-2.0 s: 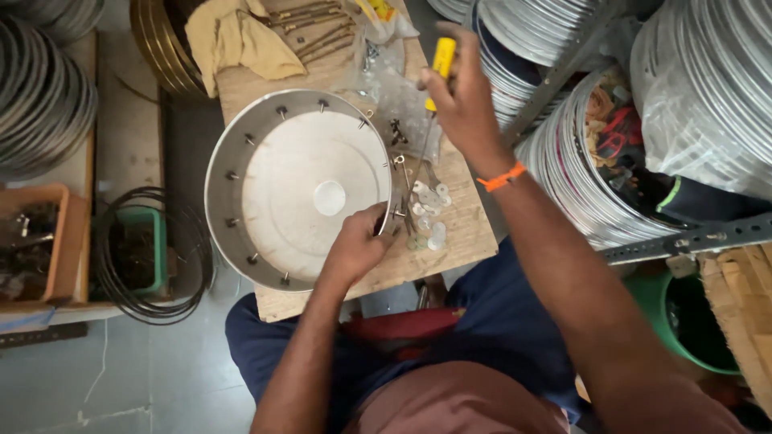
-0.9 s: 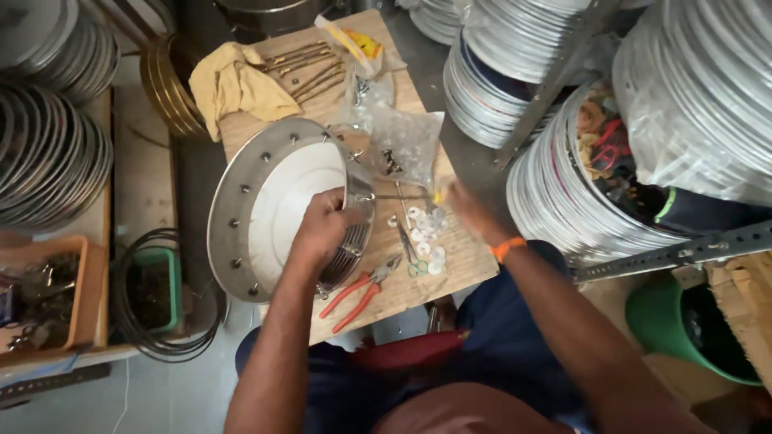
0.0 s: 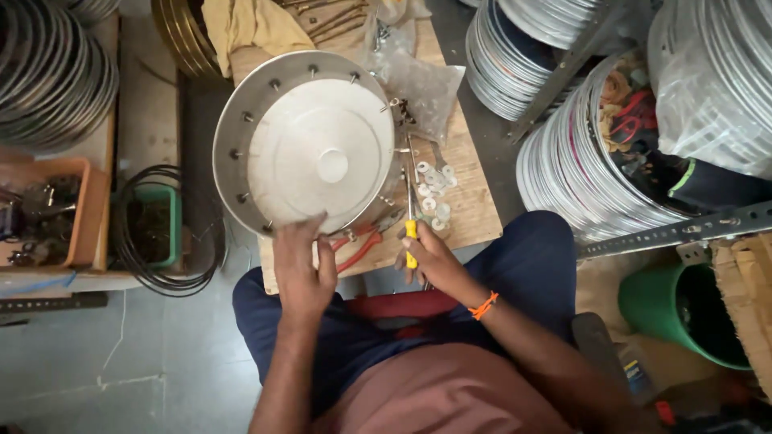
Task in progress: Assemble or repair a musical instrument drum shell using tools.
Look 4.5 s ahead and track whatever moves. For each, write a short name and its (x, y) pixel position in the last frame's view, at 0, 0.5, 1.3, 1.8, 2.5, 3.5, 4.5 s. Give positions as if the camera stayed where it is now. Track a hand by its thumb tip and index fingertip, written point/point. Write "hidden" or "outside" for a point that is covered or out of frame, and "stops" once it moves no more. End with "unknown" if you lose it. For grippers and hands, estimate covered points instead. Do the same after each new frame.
round steel drum shell with lugs: (304, 145) (287, 177) stops
yellow-handled screwdriver: (410, 223) (409, 225) (408, 223) (404, 233) (402, 220) (423, 213) (422, 220)
red-handled pliers: (368, 237) (355, 252) (349, 310) (287, 327) (308, 273) (200, 247) (310, 206)
left hand: (331, 242)/(326, 219) (352, 275)/(344, 236) (347, 326)/(345, 302) (316, 345)/(329, 305) (320, 274)/(324, 258) (303, 249)/(303, 194) (309, 229)/(339, 199)
right hand: (405, 239)/(400, 238) (406, 241)/(403, 242) (402, 237)/(402, 240) (401, 248)/(399, 249) (403, 236)/(400, 238) (419, 226)/(412, 218) (418, 237)/(413, 233)

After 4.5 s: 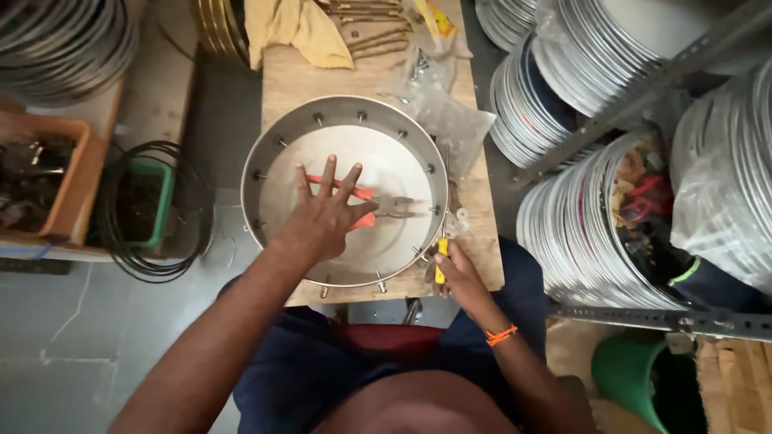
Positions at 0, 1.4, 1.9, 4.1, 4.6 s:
yellow-handled screwdriver: (443, 241) (433, 240) (432, 242) (463, 183) (408, 97)
red-handled pliers: (365, 205) (374, 211) (375, 208) (379, 213) (360, 202)
left hand: (340, 226)/(374, 204) (359, 220)/(377, 208) (351, 221)/(380, 210) (368, 234)/(372, 207) (355, 221)/(359, 199)
right hand: (437, 257)/(431, 252) (428, 255)/(420, 251) (428, 258)/(421, 253) (501, 143)/(506, 115) (404, 85)/(398, 69)

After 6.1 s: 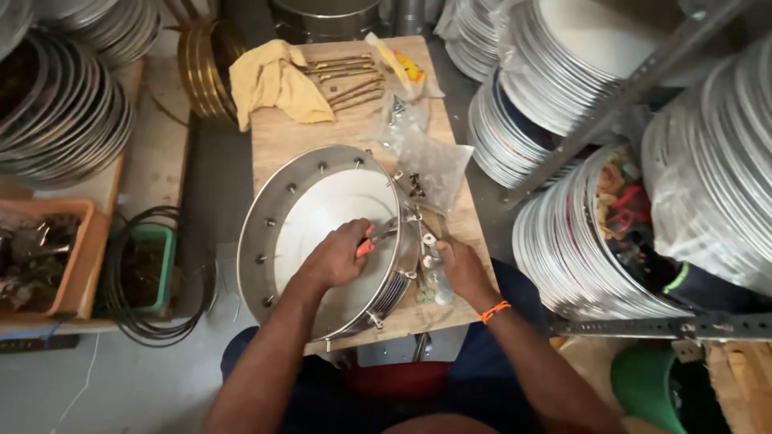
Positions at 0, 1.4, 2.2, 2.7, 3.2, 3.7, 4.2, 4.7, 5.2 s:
round steel drum shell with lugs: (328, 242) (333, 246) (333, 238) (327, 246) (331, 237) (332, 231) (347, 233) (342, 226) (339, 237)
yellow-handled screwdriver: (444, 246) (450, 257) (447, 258) (433, 273) (437, 278) (443, 282) (448, 293) (439, 289) (443, 342)
red-handled pliers: (368, 241) (363, 236) (369, 236) (364, 242) (331, 251) stops
left hand: (363, 254)/(370, 232) (367, 252)/(371, 229) (378, 246)/(383, 226) (369, 256)/(373, 234) (333, 253)/(327, 248) (416, 266)/(409, 264) (425, 280)/(422, 277) (421, 273)/(419, 267) (423, 292)/(425, 287)
right hand: (440, 243)/(440, 248) (448, 254)/(447, 277) (446, 257)/(440, 276) (436, 260)/(433, 286) (437, 261)/(431, 285) (432, 288)/(429, 290) (440, 306)/(433, 300) (419, 320)/(424, 318) (434, 336)/(438, 319)

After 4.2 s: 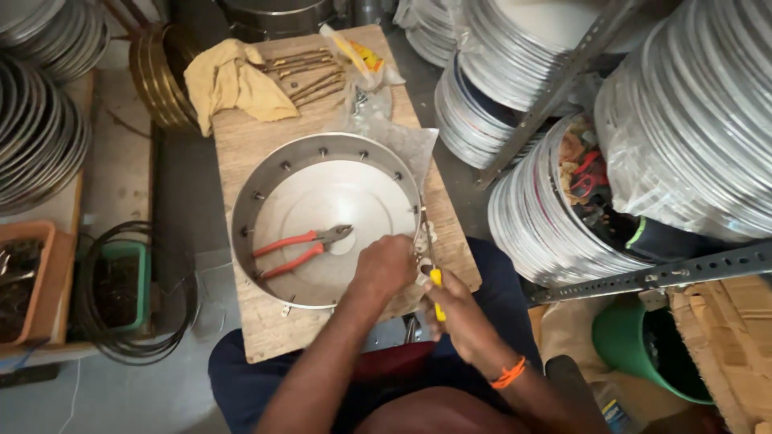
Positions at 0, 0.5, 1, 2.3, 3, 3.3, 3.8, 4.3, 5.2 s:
round steel drum shell with lugs: (327, 222) (321, 214) (319, 226) (315, 204) (305, 201) (306, 200) (306, 202) (312, 203) (300, 216)
yellow-handled screwdriver: (434, 271) (425, 266) (434, 320) (444, 301) (481, 337) (453, 265) (442, 246) (439, 257) (407, 275)
left hand: (411, 261)/(407, 259) (405, 254)/(403, 249) (409, 273)/(411, 268) (399, 250)/(396, 246) (394, 231)/(393, 230) (381, 225)/(378, 225) (386, 230)/(382, 237) (397, 247)/(397, 246) (377, 252)/(379, 243)
right hand: (427, 284)/(420, 280) (408, 299)/(413, 296) (425, 315)/(427, 299) (435, 290)/(440, 274) (466, 307)/(461, 309) (445, 262)/(447, 274) (437, 244)/(435, 249) (427, 238)/(424, 244) (395, 272)/(389, 259)

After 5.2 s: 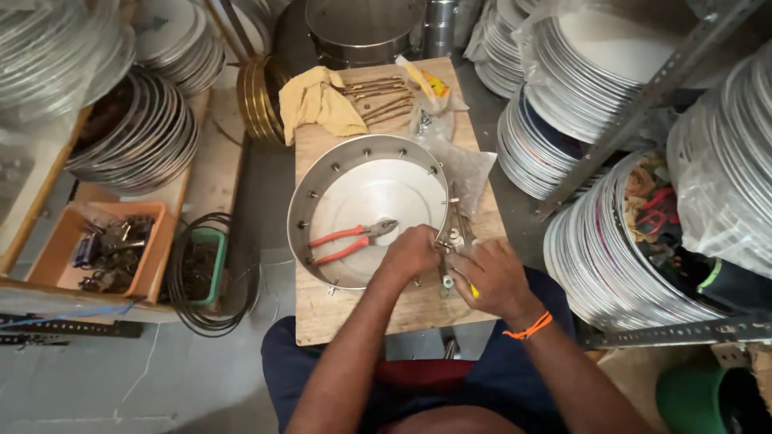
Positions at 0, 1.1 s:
yellow-handled screwdriver: (466, 277) (482, 180)
left hand: (437, 256)/(439, 248) (452, 267)/(452, 262)
right hand: (453, 273)/(450, 259) (465, 146)/(478, 169)

